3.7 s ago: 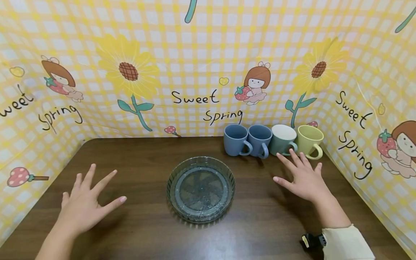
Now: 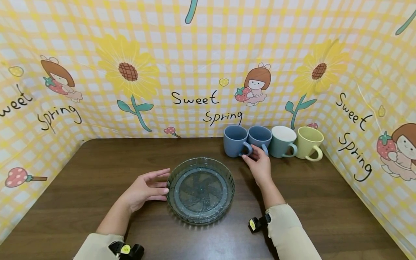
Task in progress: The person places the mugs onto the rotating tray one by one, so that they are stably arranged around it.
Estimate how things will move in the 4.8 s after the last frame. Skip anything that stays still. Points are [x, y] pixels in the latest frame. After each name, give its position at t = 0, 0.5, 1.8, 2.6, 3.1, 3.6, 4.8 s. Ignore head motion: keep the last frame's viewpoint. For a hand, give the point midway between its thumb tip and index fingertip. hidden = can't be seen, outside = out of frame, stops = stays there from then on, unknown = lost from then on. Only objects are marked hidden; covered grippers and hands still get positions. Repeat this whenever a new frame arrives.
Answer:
blue mug: [235, 141] [235, 140] [232, 140] [230, 140] [227, 140] [225, 140] [217, 148]
right hand: [240, 150] [238, 150] [237, 149] [236, 150] [234, 149] [233, 149] [227, 156]

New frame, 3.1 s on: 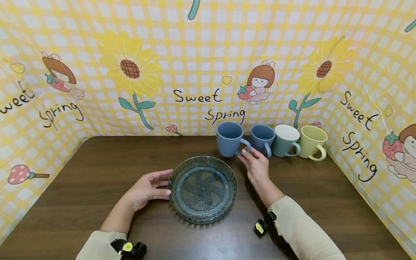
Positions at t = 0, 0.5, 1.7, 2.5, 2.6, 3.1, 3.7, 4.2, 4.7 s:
blue mug: [229, 139] [227, 139] [219, 147] [206, 155] [205, 156] [198, 159] [191, 162] [193, 163] [196, 162]
right hand: [237, 148] [235, 148] [229, 155] [220, 159] [220, 159] [213, 157] [206, 161] [207, 164] [211, 162]

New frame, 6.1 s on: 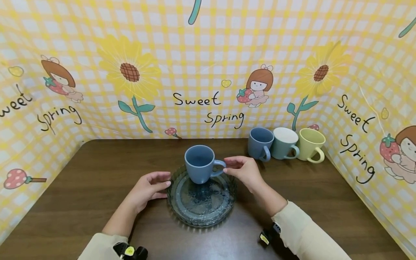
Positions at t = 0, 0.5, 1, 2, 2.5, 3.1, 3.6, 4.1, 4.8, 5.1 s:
left hand: [165, 177] [170, 170] [171, 171] [168, 177] [167, 178] [167, 179] [167, 181] stops
right hand: [218, 164] [223, 163] [227, 163] [242, 162] [250, 159] [258, 156] [261, 155] [259, 154] stops

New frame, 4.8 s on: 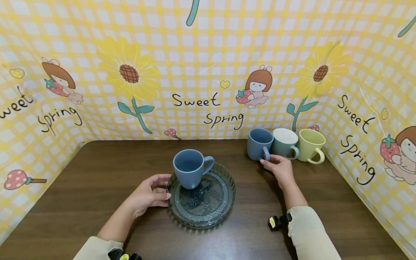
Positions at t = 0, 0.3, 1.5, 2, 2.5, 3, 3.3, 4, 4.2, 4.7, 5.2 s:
blue mug: [260, 144] [260, 144] [260, 144] [258, 143] [256, 145] [254, 145] [252, 147] [248, 148] [247, 149] [242, 148] [236, 150]
left hand: [165, 184] [165, 184] [166, 175] [166, 176] unknown

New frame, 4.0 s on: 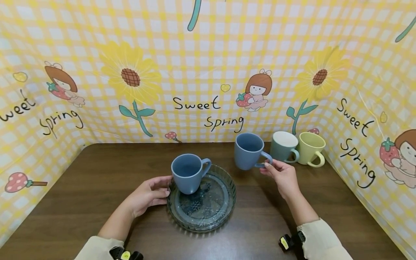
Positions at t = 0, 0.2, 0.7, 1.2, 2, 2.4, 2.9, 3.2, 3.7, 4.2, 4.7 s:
blue mug: [248, 151] [247, 151] [242, 151] [236, 152] [227, 159] [222, 164] [216, 168] [213, 169] [213, 168] [210, 167] [209, 167]
right hand: [257, 162] [255, 162] [252, 161] [248, 163] [240, 169] [235, 174] [230, 177] [227, 176] [226, 175] stops

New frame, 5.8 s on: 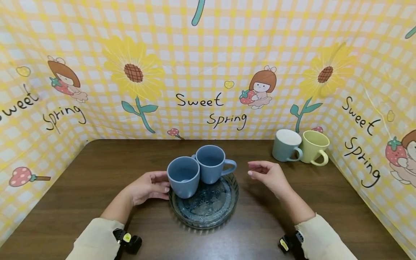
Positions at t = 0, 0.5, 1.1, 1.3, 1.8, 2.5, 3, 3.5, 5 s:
left hand: [166, 180] [166, 184] [165, 186] [165, 186] stops
right hand: [241, 167] [251, 166] [264, 164] [267, 164] [272, 162] [285, 159] [290, 157] [290, 155] [286, 156]

